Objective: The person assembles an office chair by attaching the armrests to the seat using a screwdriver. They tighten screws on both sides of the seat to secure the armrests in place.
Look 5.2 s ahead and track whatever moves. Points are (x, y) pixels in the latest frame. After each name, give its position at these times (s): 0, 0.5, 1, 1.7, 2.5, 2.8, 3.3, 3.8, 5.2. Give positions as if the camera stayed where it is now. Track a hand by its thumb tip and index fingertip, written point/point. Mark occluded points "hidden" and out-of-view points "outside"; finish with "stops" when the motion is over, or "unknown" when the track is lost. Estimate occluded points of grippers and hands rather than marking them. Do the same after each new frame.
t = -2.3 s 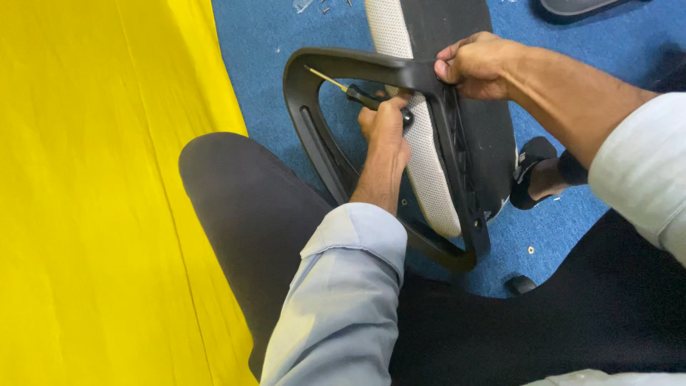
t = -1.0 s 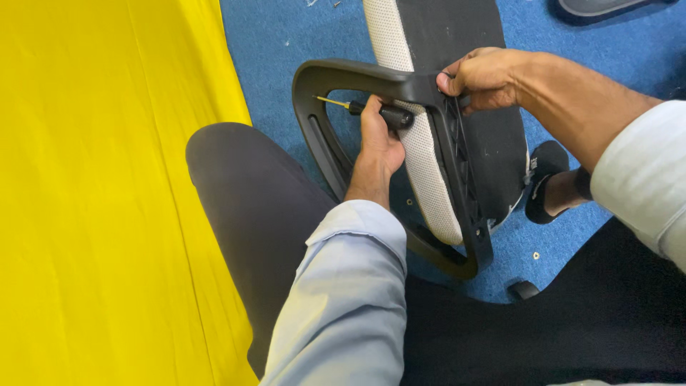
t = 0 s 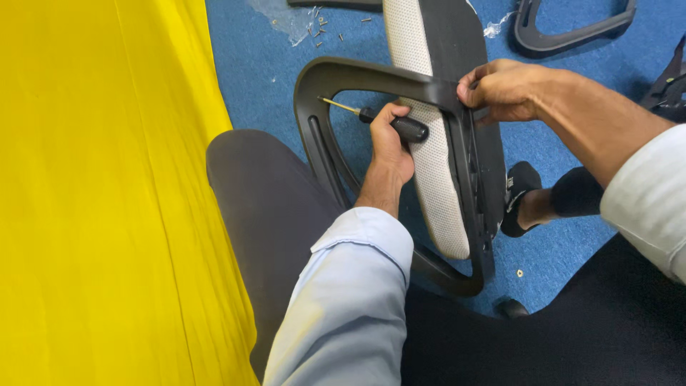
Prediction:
black-handled screwdriver: (370, 116) (374, 113) (397, 113) (399, 108) (402, 108) (402, 107) (407, 110) (437, 100) (523, 58)
white mesh seat cushion with black underside: (450, 129) (453, 138) (456, 142) (456, 140) (459, 148) (454, 145) (455, 141) (454, 137) (441, 119)
left hand: (403, 106)/(417, 104) (412, 115)/(418, 111) (457, 116)/(417, 104) (454, 110)/(400, 111) (450, 111)/(401, 110) (450, 112)/(403, 110) (447, 91)/(398, 110) (432, 76)/(394, 102) (429, 100)/(381, 111)
right hand: (457, 96)/(455, 95) (447, 96)/(453, 100) (447, 96)/(456, 99) (450, 97)/(454, 98) (466, 130)/(456, 122) (451, 149)/(454, 128) (460, 137)/(446, 117) (474, 119)/(454, 114) (577, 39)/(562, 51)

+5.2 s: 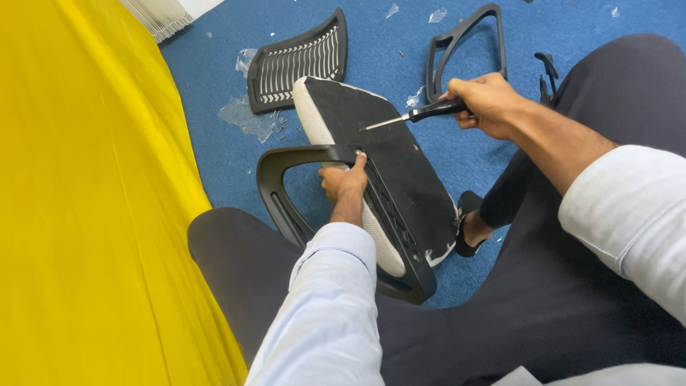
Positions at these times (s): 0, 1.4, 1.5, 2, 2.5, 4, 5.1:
black-handled screwdriver: (418, 114) (410, 129) (409, 130) (412, 129) (411, 127) (421, 122) (428, 137)
left hand: (363, 157)/(329, 173) (367, 163)/(327, 175) (367, 161)/(326, 174) (366, 160)/(326, 174) (368, 160)/(328, 174) (377, 160)/(342, 166) (366, 182)/(354, 159)
right hand: (450, 94)/(444, 103) (432, 105)/(434, 117) (433, 108)/(435, 118) (434, 106)/(436, 118) (436, 105)/(438, 111) (453, 88)/(478, 114) (459, 113)/(481, 143)

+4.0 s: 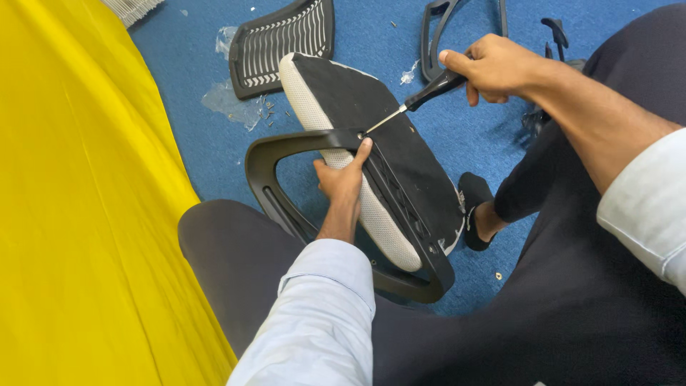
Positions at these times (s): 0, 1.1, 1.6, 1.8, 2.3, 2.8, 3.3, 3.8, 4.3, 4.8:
black-handled screwdriver: (415, 101) (423, 117) (424, 111) (429, 114) (427, 112) (429, 111) (429, 110) (423, 113) (415, 108) (412, 104)
black plastic loop armrest: (318, 139) (315, 140) (316, 138) (316, 138) (315, 138) (319, 135) (317, 141) (313, 141) (309, 139) (305, 137)
left hand: (370, 145)/(334, 153) (360, 170)/(346, 145) (362, 169)/(350, 145) (364, 169)/(353, 147) (363, 169)/(350, 145) (367, 167)/(351, 142) (381, 161)/(352, 145) (385, 152)/(335, 149) (379, 148)/(330, 159) (382, 149)/(331, 156)
right hand: (448, 62)/(476, 89) (455, 90)/(480, 120) (450, 85)/(450, 93) (449, 78)/(456, 100) (451, 80)/(453, 93) (451, 96)/(450, 85) (454, 77)/(463, 95) (446, 79)/(450, 94) (446, 97)/(447, 87) (433, 86)/(439, 80)

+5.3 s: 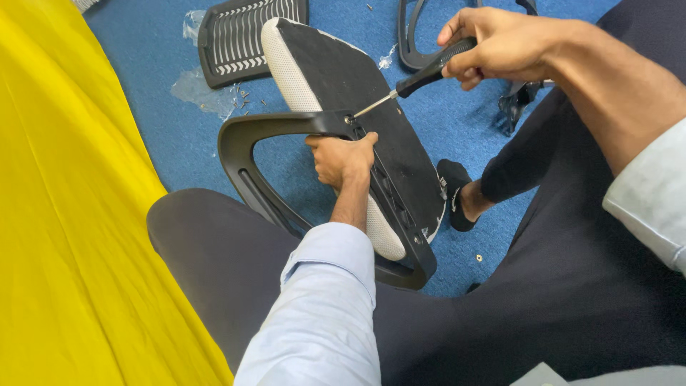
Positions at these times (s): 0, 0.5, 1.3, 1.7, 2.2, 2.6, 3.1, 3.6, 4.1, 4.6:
black-handled screwdriver: (407, 86) (406, 81) (415, 101) (415, 98) (413, 99) (415, 104) (414, 133) (404, 83) (363, 88) (365, 93)
small silver screw: (348, 119) (348, 118) (349, 116) (351, 114) (351, 114) (351, 113) (351, 114) (351, 114) (361, 114) (365, 116)
left hand: (374, 136)/(319, 143) (374, 134)/(320, 144) (375, 133)/(321, 142) (376, 133)/(318, 142) (376, 131)/(318, 141) (376, 131)/(315, 140) (374, 124)/(319, 141) (373, 122)/(319, 141) (381, 130)/(327, 142) (354, 140)/(327, 132)
right hand: (441, 70)/(436, 48) (435, 57)/(438, 40) (438, 83)/(453, 101) (439, 84)/(446, 96) (435, 84)/(443, 100) (438, 89)/(437, 104) (433, 133)/(429, 142) (418, 88)/(411, 105) (364, 112)/(362, 112) (369, 112)/(374, 120)

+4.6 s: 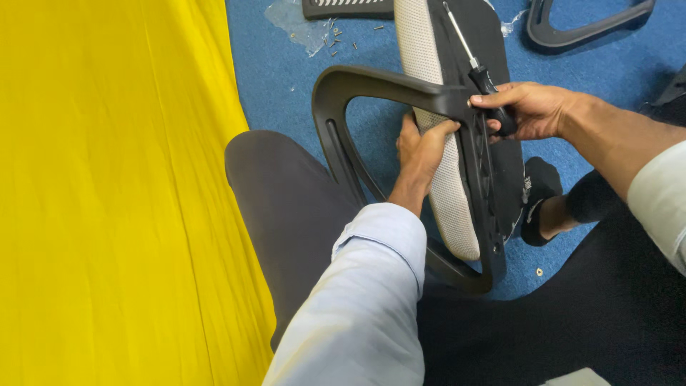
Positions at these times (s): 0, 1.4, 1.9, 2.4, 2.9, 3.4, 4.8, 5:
black-handled screwdriver: (479, 76) (519, 76) (505, 76) (498, 74) (510, 71) (529, 83) (510, 68) (511, 52)
black plastic loop armrest: (399, 88) (418, 79) (410, 84) (405, 84) (412, 84) (427, 76) (418, 36) (414, 20)
white mesh seat cushion with black underside: (467, 127) (466, 133) (467, 132) (464, 131) (468, 136) (471, 140) (474, 129) (476, 129)
small silver screw: (469, 102) (500, 106) (488, 107) (481, 106) hidden hidden hidden hidden
left hand: (455, 125)/(424, 109) (467, 113)/(422, 122) (463, 115)/(424, 123) (460, 114)/(426, 119) (461, 110)/(449, 90) (469, 119)/(454, 91) (479, 79)/(438, 53) (498, 61)/(419, 40)
right hand: (476, 99)/(478, 109) (499, 104)/(490, 105) (489, 108)/(482, 108) (482, 106)/(477, 106) (492, 102)/(490, 105) (505, 114)/(502, 114) (488, 90)/(499, 88) (490, 73)/(501, 74)

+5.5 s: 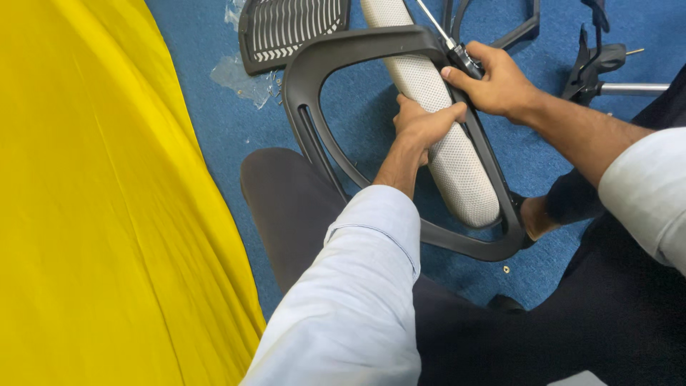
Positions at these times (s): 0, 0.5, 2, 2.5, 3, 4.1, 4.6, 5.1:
black-handled screwdriver: (458, 55) (462, 64) (479, 71) (481, 71) (481, 66) (471, 74) stops
black plastic loop armrest: (371, 43) (378, 58) (379, 60) (386, 45) (394, 45) (389, 54) (385, 52) (382, 51)
white mesh seat cushion with black underside: (437, 109) (449, 124) (444, 152) (455, 147) (454, 149) (441, 143) (441, 139) (443, 146)
left hand: (463, 113)/(414, 100) (478, 126)/(418, 119) (462, 125)/(400, 68) (472, 108)/(414, 48) (467, 103)/(422, 57) (463, 105)/(417, 65) (459, 104)/(414, 61) (449, 100)/(409, 57)
right hand: (446, 74)/(457, 74) (450, 82)/(459, 77) (460, 103)/(464, 96) (468, 95)/(474, 103) (460, 97)/(468, 96) (458, 108)/(463, 106) stops

